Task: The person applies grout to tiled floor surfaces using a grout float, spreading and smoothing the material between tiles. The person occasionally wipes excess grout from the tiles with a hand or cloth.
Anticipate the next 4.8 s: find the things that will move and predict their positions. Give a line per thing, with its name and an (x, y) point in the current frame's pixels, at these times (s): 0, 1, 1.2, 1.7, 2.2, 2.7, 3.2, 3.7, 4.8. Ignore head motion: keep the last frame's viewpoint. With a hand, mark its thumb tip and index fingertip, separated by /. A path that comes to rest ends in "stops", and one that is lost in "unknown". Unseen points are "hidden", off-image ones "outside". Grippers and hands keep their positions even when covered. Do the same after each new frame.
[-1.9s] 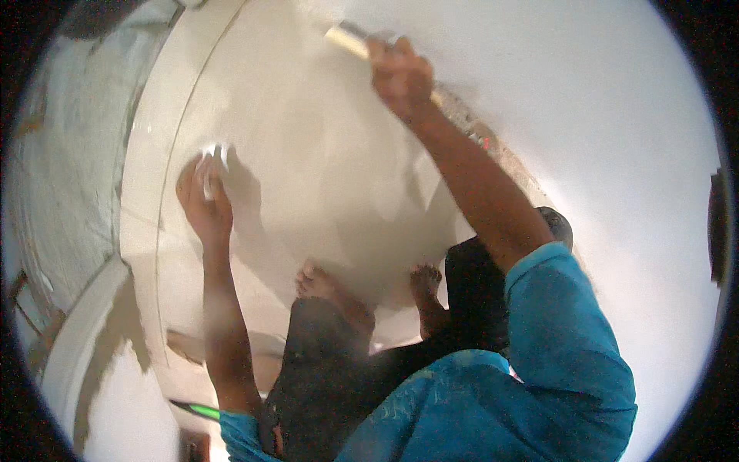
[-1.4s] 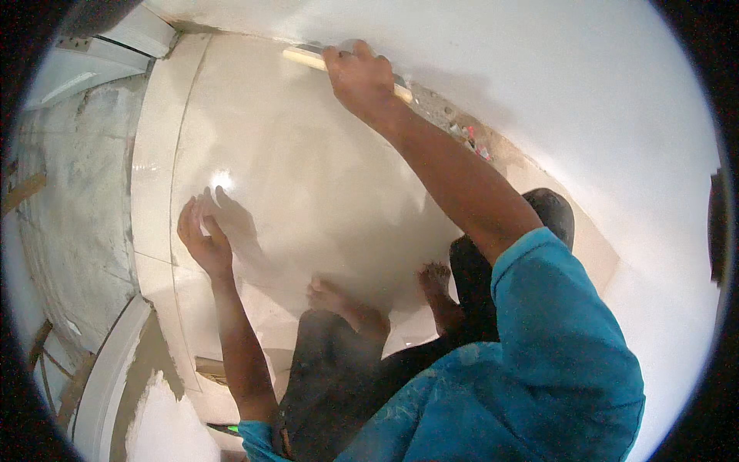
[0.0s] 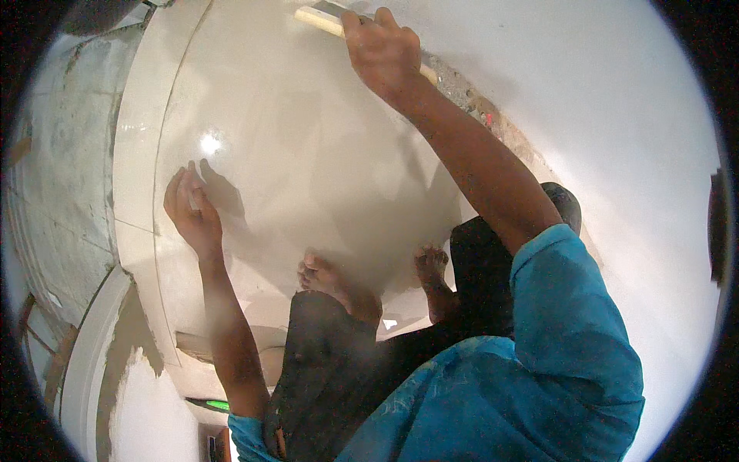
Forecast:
wide metal scraper with wooden handle: (358, 35) (353, 29) (353, 30) (367, 13) (347, 10) (356, 9) (362, 5) (450, 42) (526, 196)
left hand: (194, 186)/(188, 169) (200, 182)/(193, 168) (201, 185)/(194, 170) (204, 191)/(193, 175) (312, 256)/(304, 249) (324, 259)/(316, 261) (328, 263)/(318, 261) (227, 164)/(202, 141) (438, 93)/(431, 59)
right hand: (356, 31)/(355, 15) (371, 29)/(372, 15) (377, 41)/(366, 17) (382, 24)/outside (374, 2)/outside (383, 6)/outside (375, 7)/outside (449, 55)/(445, 26) (527, 192)/(541, 189)

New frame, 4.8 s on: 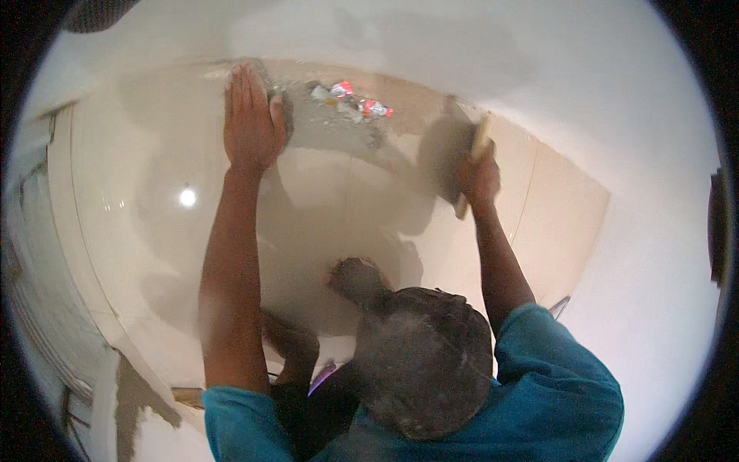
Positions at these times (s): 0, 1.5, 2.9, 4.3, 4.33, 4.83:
wide metal scraper with wooden handle: (466, 159) (443, 128) (394, 151) (491, 157) (488, 152) (317, 85)
pile of mortar debris with red and white wrappers: (344, 106) (344, 106) (344, 106) (344, 106) (344, 106) (286, 69)
left hand: (277, 96)/(253, 65) (222, 140)/(191, 117) (221, 134)/(197, 114) (222, 110)/(196, 90) (225, 106)/(199, 86) (271, 67)/(247, 45)
right hand: (464, 155)/(484, 143) (449, 144)/(438, 124) (404, 158)/(389, 139) (488, 138)/(505, 131) (481, 134)/(499, 126) (322, 81)/(341, 56)

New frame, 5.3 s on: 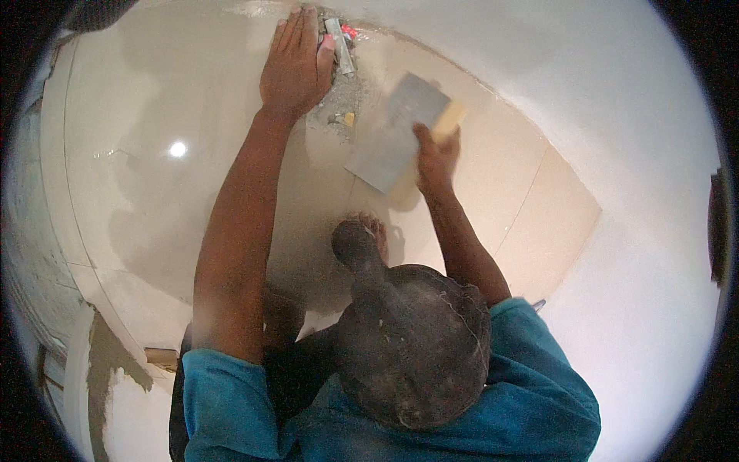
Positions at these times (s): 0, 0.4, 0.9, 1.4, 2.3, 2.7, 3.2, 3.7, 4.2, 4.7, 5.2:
wide metal scraper with wooden handle: (402, 133) (359, 84) (314, 60) (323, 24) (329, 13) (256, 327) outside outside (415, 261) (406, 356) (376, 294)
mortar-caked bucket: hidden hidden hidden (221, 439) (220, 354) (210, 360) (290, 403) (256, 368) (220, 371) (201, 366) (201, 366)
pile of mortar debris with red and white wrappers: (342, 55) (337, 45) (301, 28) (320, 2) outside (217, 104) (221, 369) stops
left hand: (329, 39)/(310, 9) (333, 31)/(319, 3) (282, 10)/outside (61, 337)/(35, 317) (238, 397)/(232, 395) (226, 412)/(212, 405) (286, 443)/(275, 438) (269, 431)/(252, 417) (260, 423)/(251, 412) (331, 389)/(320, 382) (318, 349)/(280, 364)
right hand: (417, 130)/(435, 122) (362, 64)/(382, 53) (318, 33)/(322, 13) (333, 8)/(320, 4) outside (238, 359)/(194, 305) outside outside (434, 270)/(431, 254) (423, 352)/(408, 348) (396, 306)/(379, 296)

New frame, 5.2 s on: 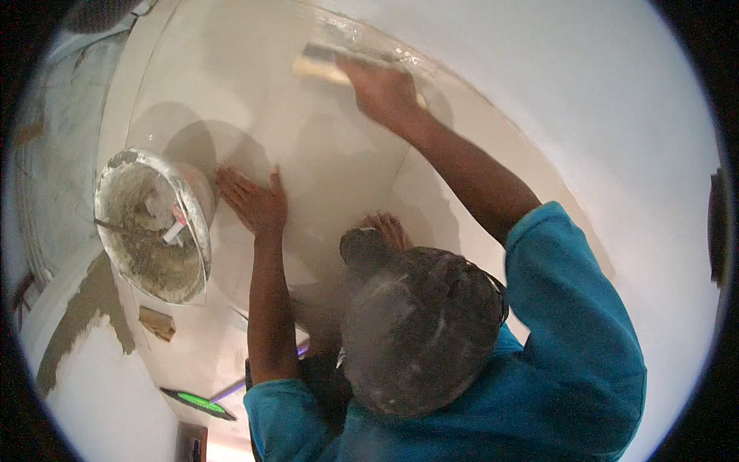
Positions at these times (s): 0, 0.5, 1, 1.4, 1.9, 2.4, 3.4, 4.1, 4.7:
wide metal scraper with wooden handle: (341, 67) (385, 72) (392, 59) (392, 46) (394, 24) (339, 8) (335, 0) outside outside
left hand: (272, 168)/(227, 164) (313, 71)/(288, 47) (314, 59)/(291, 36) (312, 52)/(288, 30) (329, 34)/(307, 15) (235, 44)/(225, 41) (279, 57)/(260, 43) (281, 49)/(261, 37) (319, 4)/outside
right hand: (360, 99)/(345, 78) (396, 94)/(381, 77) (411, 66)/(392, 51) (405, 50)/(391, 35) (408, 46)/(400, 30) (349, 30)/(340, 19) (347, 0)/outside (364, 3)/outside outside

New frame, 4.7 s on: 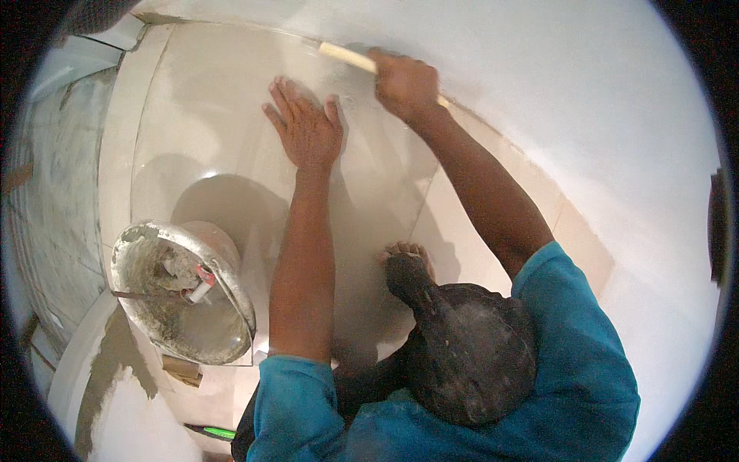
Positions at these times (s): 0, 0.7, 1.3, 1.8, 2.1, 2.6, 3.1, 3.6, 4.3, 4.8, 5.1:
wide metal scraper with wooden handle: (369, 64) (335, 67) (441, 133) (474, 126) (462, 122) (431, 122) (402, 84) (375, 95) (462, 144) (498, 168) (490, 189)
left hand: (329, 101)/(286, 85) (306, 71)/(275, 47) (359, 82)/(338, 53) (350, 85)/(332, 55) (343, 87)/(322, 58) (341, 89)/(320, 59) (346, 90)/(322, 60) (325, 86)/(303, 65) (329, 91)/(310, 62) (327, 91)/(310, 63) (324, 94)/(308, 66)
right hand: (380, 78)/(371, 59) (358, 75)/(348, 65) (434, 150)/(450, 131) (486, 139)/(481, 121) (471, 133)/(466, 114) (441, 123)/(433, 101) (408, 94)/(398, 72) (372, 102)/(361, 82) (462, 163)/(474, 148) (494, 185)/(502, 168) (495, 184)/(505, 172)

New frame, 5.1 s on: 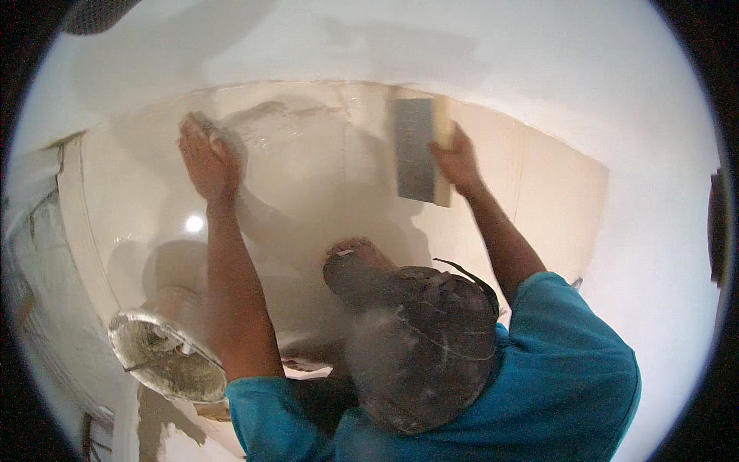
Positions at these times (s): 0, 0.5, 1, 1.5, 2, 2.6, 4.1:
wide metal scraper with wooden handle: (423, 150) (349, 137) (268, 138) (185, 186) (123, 258) (179, 145) (218, 215)
left hand: (214, 135)/(190, 117) (245, 120)/(222, 100) (239, 125)/(221, 106) (141, 354)/(117, 336) (187, 449)/(175, 448) (277, 224)/(235, 247) (200, 205)/(154, 209)
right hand: (426, 144)/(434, 125) (357, 128)/(367, 115) (258, 135)/(269, 119) (177, 175)/(176, 157) (110, 270)/(102, 234) (200, 147)/(187, 134) (196, 211)/(199, 201)

